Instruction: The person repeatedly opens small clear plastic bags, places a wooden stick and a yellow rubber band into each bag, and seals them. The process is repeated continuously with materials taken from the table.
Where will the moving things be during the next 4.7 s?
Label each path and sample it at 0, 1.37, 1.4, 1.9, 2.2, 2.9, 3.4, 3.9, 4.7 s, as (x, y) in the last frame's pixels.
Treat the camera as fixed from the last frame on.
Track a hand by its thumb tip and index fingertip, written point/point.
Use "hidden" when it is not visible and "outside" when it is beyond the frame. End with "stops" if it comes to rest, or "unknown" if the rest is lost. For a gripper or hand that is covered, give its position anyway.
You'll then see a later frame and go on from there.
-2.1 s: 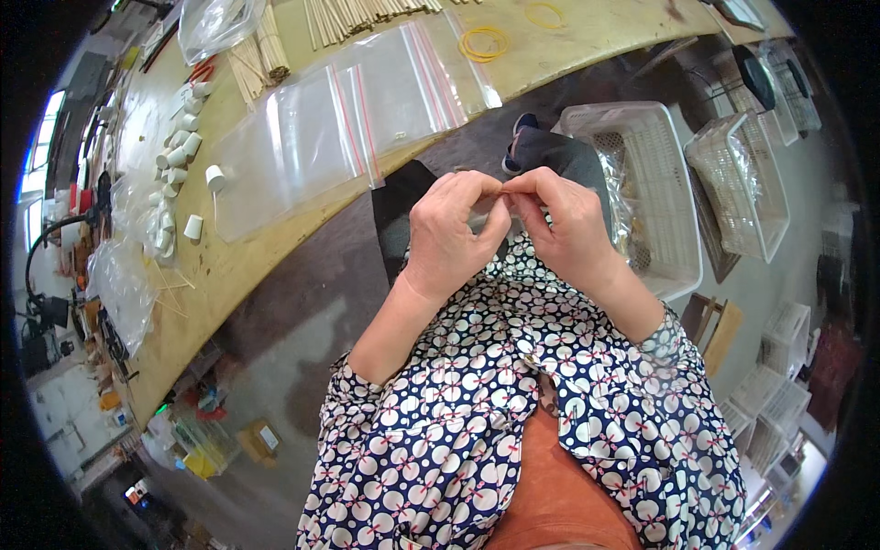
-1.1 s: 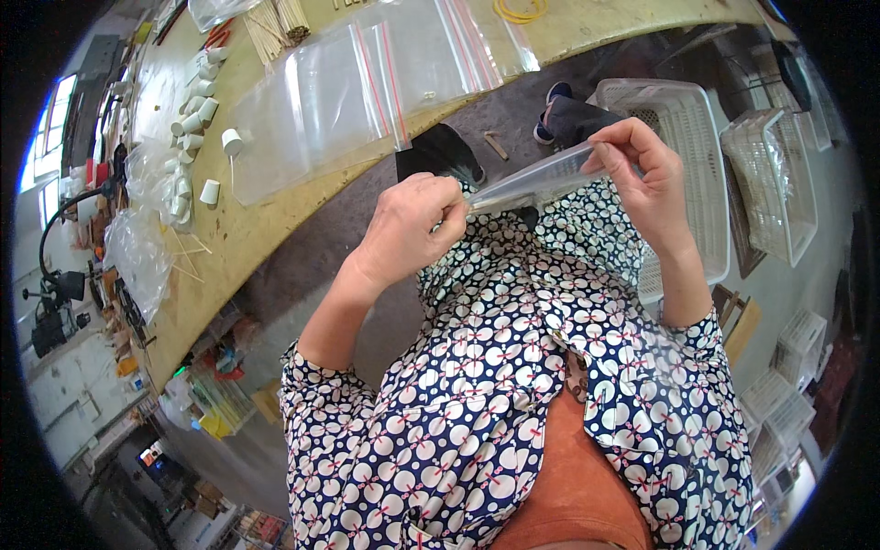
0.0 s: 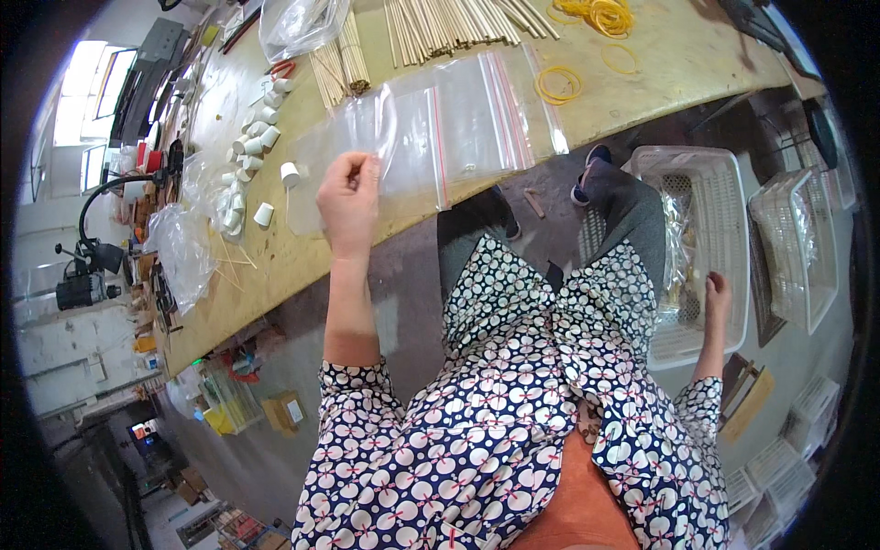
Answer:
clear zip bag: (392, 154) (575, 235) (571, 232) (541, 250) (496, 256) (484, 238) (515, 251) (551, 254) (540, 248)
white plastic cap: (290, 173) (290, 173) (290, 173) (290, 173) (290, 173) (395, 207) (529, 248) (559, 258) (547, 258)
white plastic cap: (264, 214) (264, 214) (264, 214) (264, 214) (264, 214) (367, 234) (486, 250) (571, 263) (565, 257)
short thin wooden stick: hidden hidden hidden hidden hidden hidden hidden (310, 74) (257, 90)
left hand: (368, 158)/(365, 163) (532, 249)/(540, 245) (538, 251)/(550, 244) (525, 290)/(513, 292) (324, 218)/(303, 193) (405, 214)/(380, 184) (374, 121)/(373, 115) (323, 66)/(320, 83) (241, 93)/(240, 93)
right hand: (709, 277)/(709, 272) (564, 269)/(564, 287) (572, 260)/(569, 279) (547, 300)/(548, 266) (563, 267)/(543, 255) (534, 262)/(528, 252) (556, 286)/(561, 280) (575, 290)/(580, 286) (575, 277)/(575, 270)

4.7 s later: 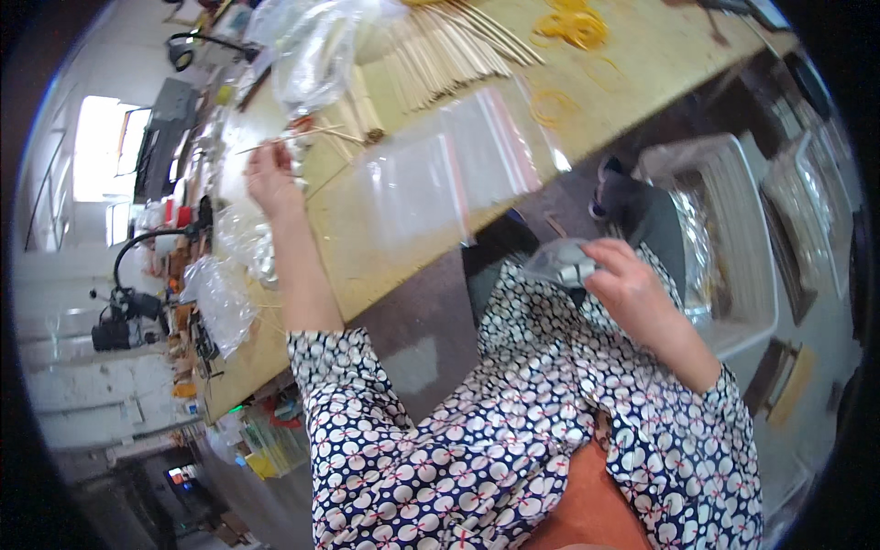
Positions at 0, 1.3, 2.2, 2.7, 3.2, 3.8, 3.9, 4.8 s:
clear zip bag: (561, 264) (583, 260) (560, 249) (556, 286) (551, 295) (559, 301) (557, 300) (575, 294)
white plastic cap: (569, 274) (592, 259) (580, 255) hidden hidden hidden hidden hidden
white plastic cap: (586, 271) (594, 274) (593, 253) hidden hidden hidden hidden hidden
short thin wooden stick: (282, 139) (580, 261) (562, 256) hidden hidden hidden hidden hidden
long wooden skewer: hidden (378, 83) (462, 182) (497, 222) (492, 227) (505, 256) stops
long wooden skewer: hidden (380, 86) (462, 186) (495, 225) (488, 231) (263, 274) (272, 283) hidden
left hand: (267, 143)/(266, 143) (384, 68)/(378, 82) (497, 204)/(490, 192) (507, 228)/(510, 223) (509, 236)/(507, 231) (248, 260)/(257, 264) (255, 266)/(262, 273) (405, 56)/(399, 76)
right hand: (597, 288)/(597, 281) (620, 289)/(619, 281) (601, 279)/(597, 268) (588, 313)/(591, 306) (581, 318)/(581, 311) (593, 310)/(590, 303) (593, 307)/(591, 301) (610, 315)/(607, 312)

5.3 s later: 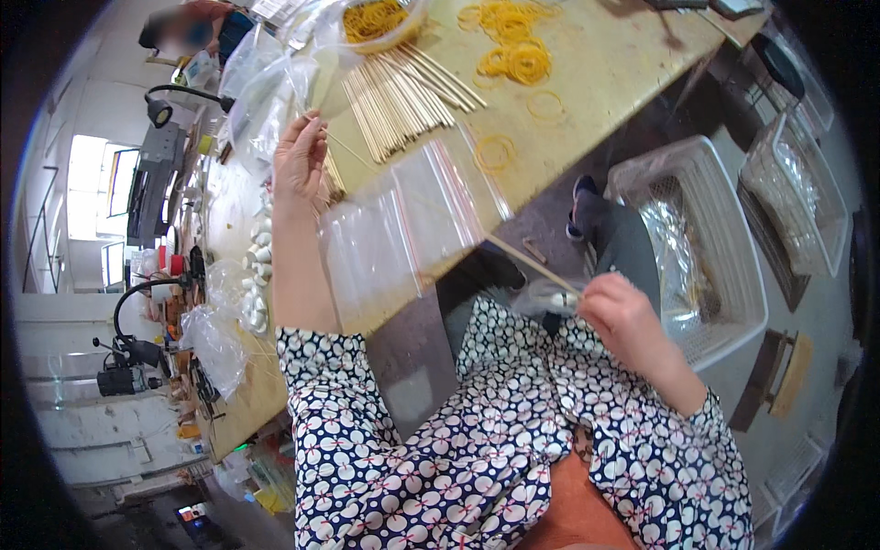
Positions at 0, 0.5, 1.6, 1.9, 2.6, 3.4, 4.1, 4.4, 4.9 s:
clear zip bag: (547, 297) (514, 301) (524, 301) (512, 305) (528, 311) (551, 285) (553, 282) (541, 294) (545, 297)
long wooden skewer: (531, 264) (439, 247) (482, 324) (496, 321) (525, 313) (544, 286) (544, 282) hidden hidden
long wooden skewer: (337, 143) (504, 295) (482, 327) (496, 323) (525, 316) (544, 289) (543, 285) hidden hidden
thick wooden dowel: hidden hidden hidden hidden hidden (408, 104) (470, 259) (536, 298) (535, 300)
left hand: (316, 122)/(314, 112) (481, 268)/(486, 256) (445, 341)/(437, 332) (522, 325)/(518, 311) (494, 334)/(488, 326) (413, 88)/(408, 105) (372, 294)/(373, 278) (484, 328)/(495, 308) (496, 254)/(497, 246)
right hand: (586, 316)/(587, 311) (556, 314)/(554, 309) (567, 322)/(562, 310) (552, 343)/(546, 329) (579, 318)/(571, 312) (590, 307)/(583, 296) (598, 303)/(593, 293) (585, 315)/(579, 304) (585, 321)/(583, 309)

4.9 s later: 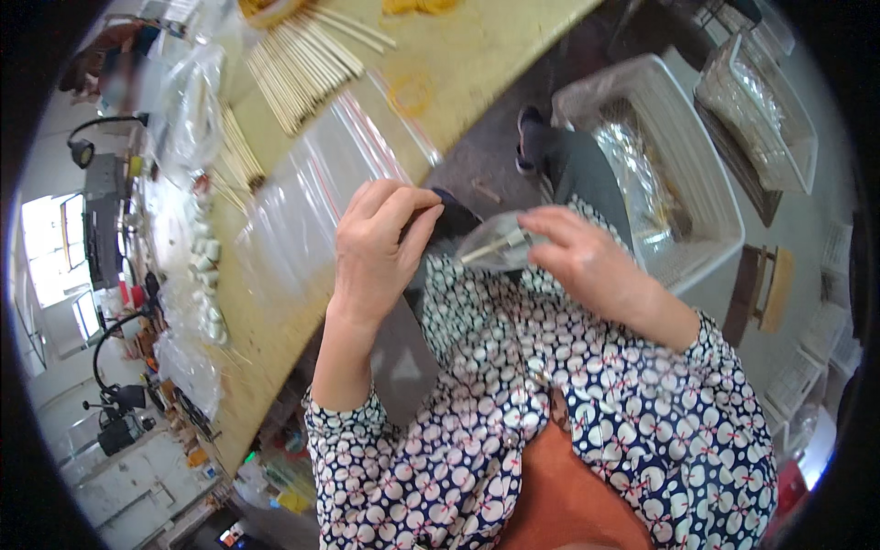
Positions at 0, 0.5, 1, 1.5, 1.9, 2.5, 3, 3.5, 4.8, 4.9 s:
clear zip bag: (498, 243) (496, 242) (495, 242) (497, 241) (492, 241) (494, 231) (493, 227) (479, 252) (541, 241) (564, 232)
single yellow rubber band: (458, 31) (458, 31) (453, 36) (425, 66) (410, 96) (399, 105) (499, 231) hidden hidden hidden
small bunch of yellow rubber bands: (408, 94) (408, 94) (408, 94) (408, 94) (408, 94) (399, 106) (496, 240) hidden hidden hidden
left hand: (431, 208)/(430, 199) (380, 30)/(370, 28) (440, 56)/(427, 44) (411, 80)/(399, 79) (408, 126)/(390, 114) (386, 110)/(382, 115) (480, 238)/(474, 231) (451, 289)/(440, 255) (472, 280)/(469, 283) (482, 276)/(479, 280)
right hand: (548, 264)/(544, 251) (545, 261)/(542, 249) (545, 259)/(539, 246) (546, 257)/(537, 242) (547, 255)/(537, 242) (547, 248)/(541, 236) (534, 247)/(524, 233) (528, 265)/(519, 258) (583, 199)/(583, 196) (613, 187)/(608, 188)

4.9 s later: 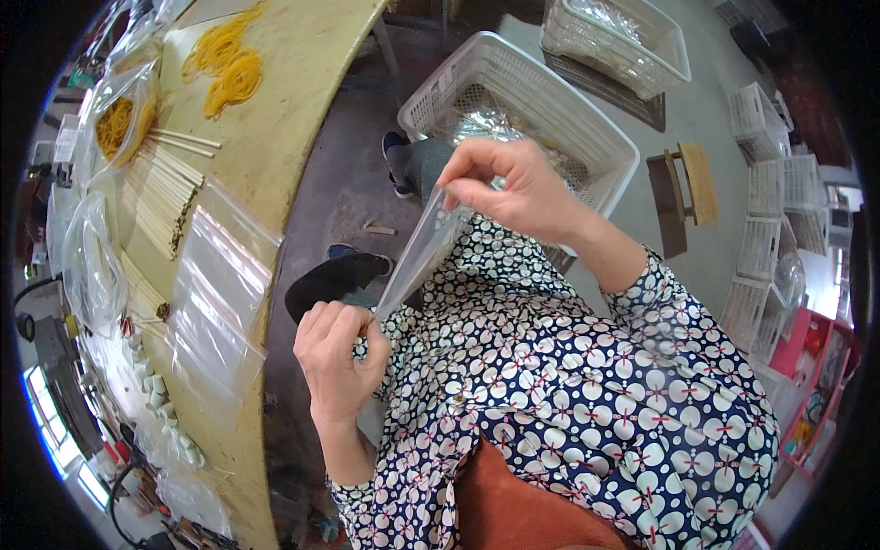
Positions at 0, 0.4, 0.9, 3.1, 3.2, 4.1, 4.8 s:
clear zip bag: (421, 253) (497, 133) hidden hidden hidden hidden hidden
clear zip bag: (213, 346) (213, 346) (213, 346) (346, 310) (345, 308) (335, 352) (317, 333)
pair of white plastic caps: hidden hidden hidden hidden hidden (163, 400) (320, 330)
left hand: (368, 324)/(365, 330) (373, 298)/(369, 300) (250, 313)/(249, 324) (372, 323)/(360, 341) (370, 328)/(358, 347) (174, 396)/(156, 395) (229, 335)/(222, 325)
right hand: (449, 189)/(447, 192) (558, 94)/(552, 95) (480, 172)/(474, 174) (370, 308)/(353, 299) (374, 316)/(353, 307) (374, 319)/(357, 323) (370, 321)/(361, 316)

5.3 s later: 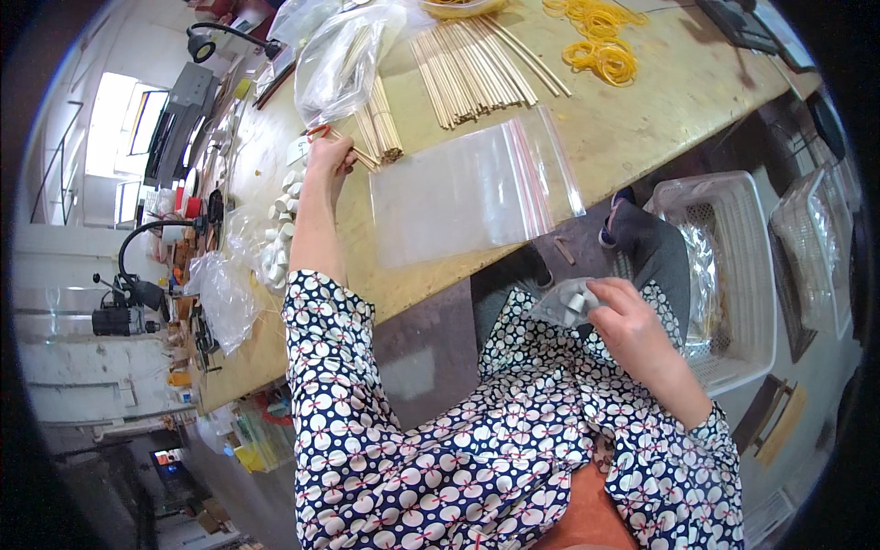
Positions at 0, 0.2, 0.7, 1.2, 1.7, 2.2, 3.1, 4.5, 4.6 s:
clear zip bag: (567, 302) (559, 294) (572, 300) (552, 295) (577, 302) (587, 297) (568, 295) stops
pair of white plastic caps: (579, 302) (565, 290) (581, 304) (559, 300) (590, 302) (599, 296) (572, 296) (574, 300) (572, 303)
short thin wooden stick: (357, 151) (358, 153) (329, 161) (554, 304) (583, 304) (590, 298) hidden hidden hidden
pair of long wooden skewers: hidden hidden hidden hidden (421, 105) (413, 104) (500, 265) (556, 300) (564, 299)
left hand: (350, 141)/(348, 153) (349, 147)/(345, 156) (318, 153)/(318, 155) (511, 274)/(499, 253) (418, 83)/(407, 93) (408, 77)/(408, 86) (556, 285)/(555, 273) (524, 309)/(523, 303) (531, 310)/(530, 303)
right hand: (600, 323)/(601, 316) (597, 321)/(598, 312) (606, 320)/(603, 310) (600, 321)/(596, 310) (610, 323)/(609, 316) (619, 323)/(618, 314) (601, 314)/(597, 304) (604, 323)/(605, 313) (608, 323)/(609, 314)

